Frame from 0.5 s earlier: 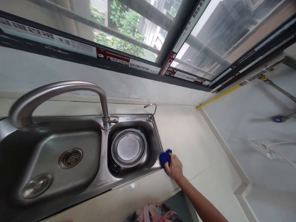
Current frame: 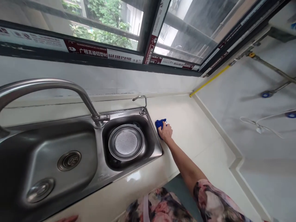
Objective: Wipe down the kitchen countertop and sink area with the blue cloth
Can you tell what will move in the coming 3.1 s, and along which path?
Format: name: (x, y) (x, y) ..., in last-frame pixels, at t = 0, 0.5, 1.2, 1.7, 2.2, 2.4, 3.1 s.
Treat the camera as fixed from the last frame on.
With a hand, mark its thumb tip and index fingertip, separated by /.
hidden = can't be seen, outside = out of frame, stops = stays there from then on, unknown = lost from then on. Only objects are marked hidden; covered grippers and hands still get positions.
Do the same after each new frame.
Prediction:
blue cloth: (160, 124) (168, 147) (98, 192) (113, 205) (185, 150) (160, 159) outside
right hand: (160, 127)/(163, 123) (169, 152)/(170, 145) (103, 204)/(101, 187) (121, 211)/(113, 202) (184, 156)/(187, 149) (163, 168)/(163, 157) outside

